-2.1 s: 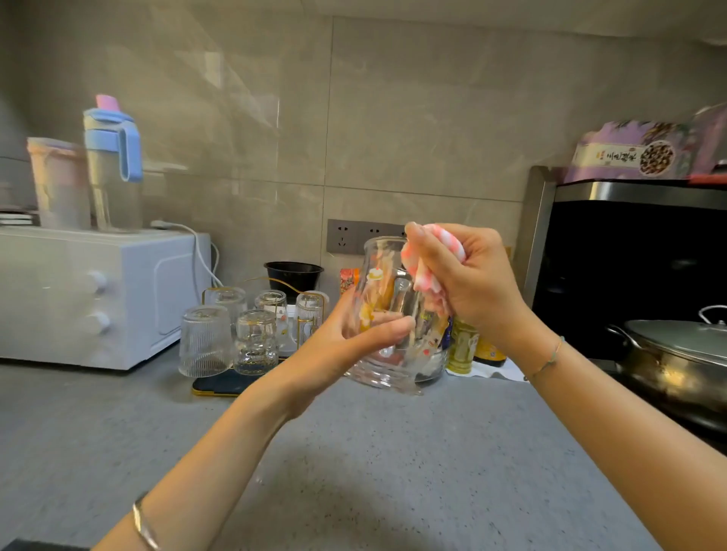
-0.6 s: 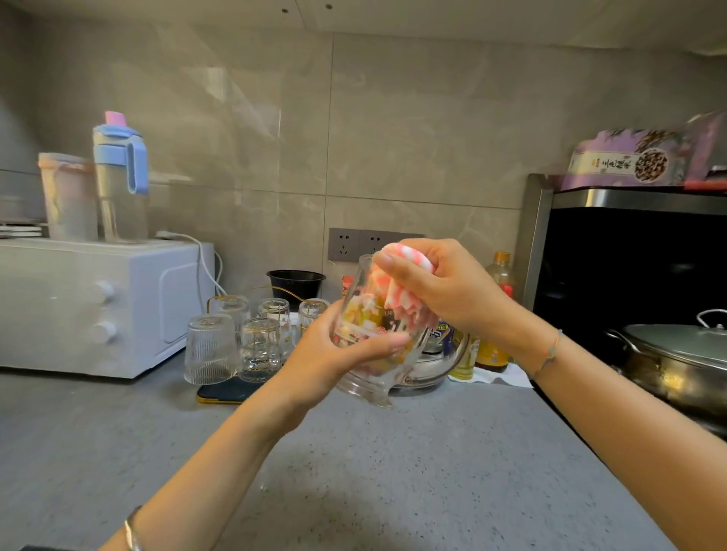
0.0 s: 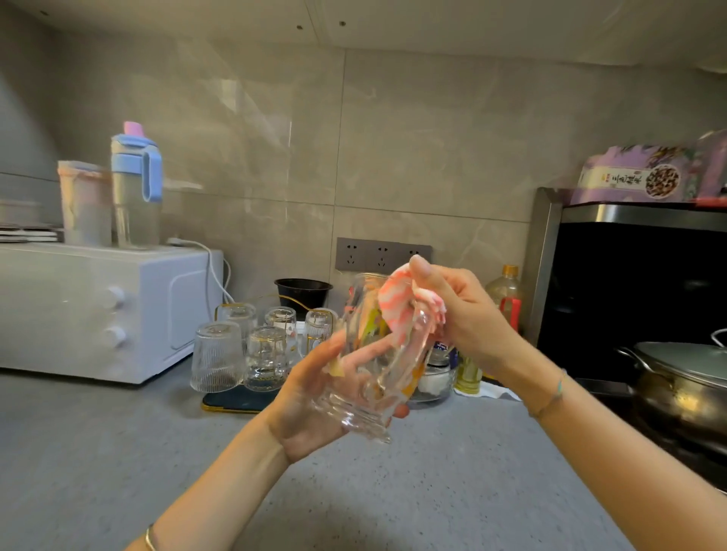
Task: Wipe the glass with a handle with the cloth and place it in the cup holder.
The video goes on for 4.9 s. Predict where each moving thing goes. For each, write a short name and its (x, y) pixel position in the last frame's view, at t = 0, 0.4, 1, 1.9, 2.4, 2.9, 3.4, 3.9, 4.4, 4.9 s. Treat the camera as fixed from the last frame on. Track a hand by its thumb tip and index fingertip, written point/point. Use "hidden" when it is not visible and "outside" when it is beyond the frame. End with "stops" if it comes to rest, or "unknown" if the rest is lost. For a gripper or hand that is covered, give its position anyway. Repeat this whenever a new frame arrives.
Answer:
clear glass mug with handle and printed pattern: (376, 354) (382, 324) (379, 313) (373, 307) (366, 322) (342, 338) (324, 380) (341, 403) (363, 435) (327, 377)
pink and white striped cloth: (409, 299) (410, 273) (400, 255) (414, 273) (397, 293) (411, 320) (381, 472) (385, 481) stops
left hand: (363, 344)/(411, 341) (373, 307)/(406, 323) (393, 314)/(378, 283) (388, 329)/(342, 290) (334, 322)/(366, 334) (308, 340)/(340, 354) (287, 361)/(299, 380) (316, 363)/(321, 383) (352, 375)/(343, 376) (332, 321)/(316, 315)
right hand: (411, 258)/(384, 304) (410, 238)/(397, 282) (388, 223)/(387, 268) (405, 243)/(401, 284) (400, 259)/(395, 300) (408, 309)/(399, 309) (373, 468)/(370, 462) (372, 352)/(367, 333) (344, 346)/(347, 397) (355, 306)/(375, 356)

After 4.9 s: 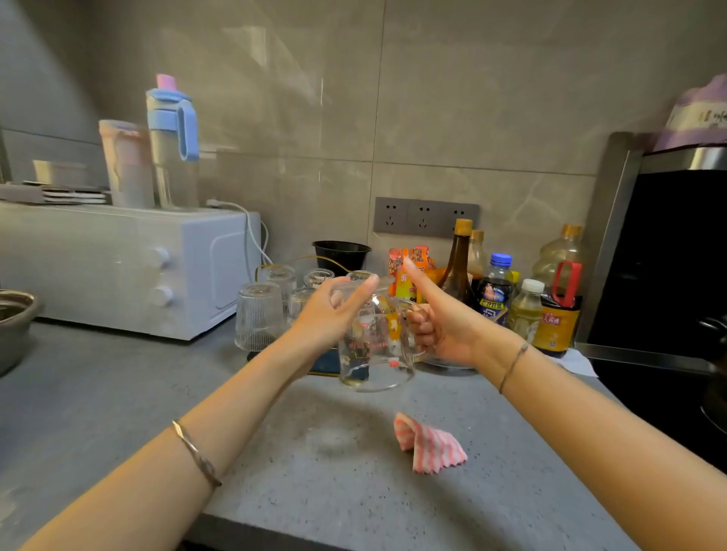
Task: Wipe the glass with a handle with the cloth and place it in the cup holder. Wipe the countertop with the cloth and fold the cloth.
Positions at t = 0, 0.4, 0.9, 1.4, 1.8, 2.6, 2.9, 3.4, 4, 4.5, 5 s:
clear glass mug with handle and printed pattern: (375, 339) (381, 308) (377, 276) (361, 294) (359, 316) (354, 331) stops
pink and white striped cloth: (429, 444) (429, 444) (429, 444) (429, 444) (429, 444) (429, 444) (429, 444) (429, 444) (427, 448) (460, 438) (477, 483)
left hand: (380, 280)/(359, 275) (370, 250)/(368, 243) (335, 263)/(346, 272) (329, 259)/(347, 272) (342, 278)/(334, 310) (341, 290)/(340, 281) (341, 291)/(340, 281) (362, 294)/(356, 277) (411, 421)/(407, 431) (428, 415)/(422, 383) (350, 438)/(349, 410)
right hand: (402, 265)/(424, 319) (394, 258)/(409, 285) (403, 235)/(412, 262) (378, 252)/(391, 275) (375, 276)/(384, 296) (370, 288)/(375, 321) (374, 285)/(374, 317) (387, 289)/(395, 297) (428, 435)/(443, 449) (458, 432)/(449, 430) (470, 511)/(445, 466)

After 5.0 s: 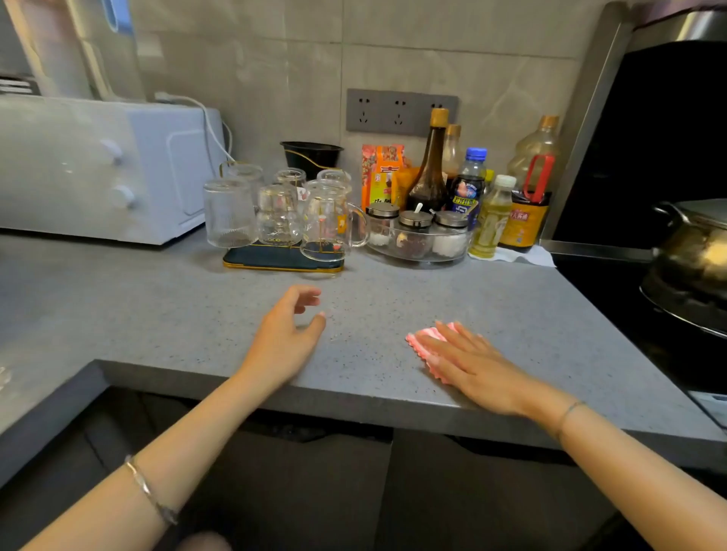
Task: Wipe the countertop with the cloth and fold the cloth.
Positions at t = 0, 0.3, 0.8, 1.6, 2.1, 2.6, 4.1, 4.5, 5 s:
pink and white striped cloth: (437, 347) (351, 333) (172, 317) (177, 300) (330, 288) (487, 289) (519, 318) (449, 321) (466, 294)
left hand: (323, 312)/(321, 290) (243, 306)/(248, 281) (124, 284)/(138, 297) (142, 273)/(151, 274) (254, 273)/(258, 290) (305, 283)/(304, 279) (427, 312)/(425, 308) (424, 296)/(420, 285) (459, 260)/(461, 261)
right hand: (427, 360)/(409, 332) (329, 353)/(330, 320) (147, 334)/(143, 316) (158, 307)/(155, 295) (335, 299)/(324, 280) (491, 306)/(481, 283) (518, 328)/(507, 314) (449, 324)/(454, 305) (497, 241)/(489, 248)

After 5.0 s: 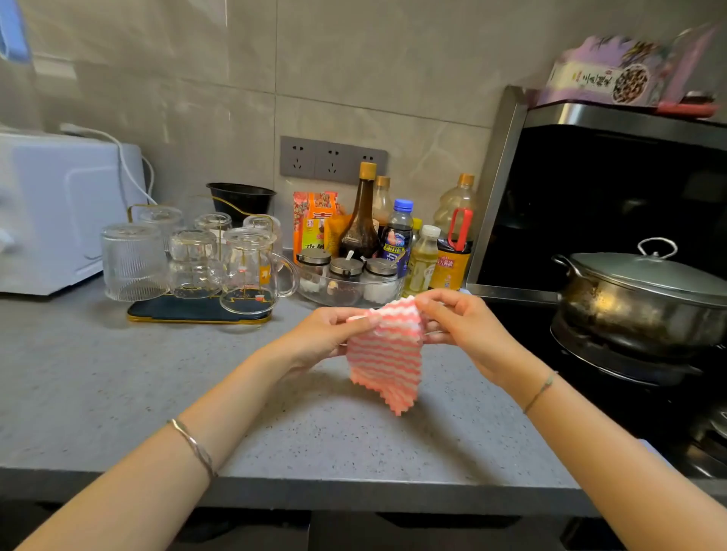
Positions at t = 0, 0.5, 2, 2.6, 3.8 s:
pink and white striped cloth: (387, 352) (376, 296) (348, 359) (305, 317) (303, 320)
left hand: (380, 318)/(384, 317) (369, 280)/(364, 257) (325, 341)/(323, 329) (277, 327)/(279, 307) (300, 340)/(296, 326)
right hand: (415, 299)/(408, 306) (411, 265)/(402, 265) (353, 345)/(348, 346) (308, 300)/(308, 295) (308, 328)/(310, 312)

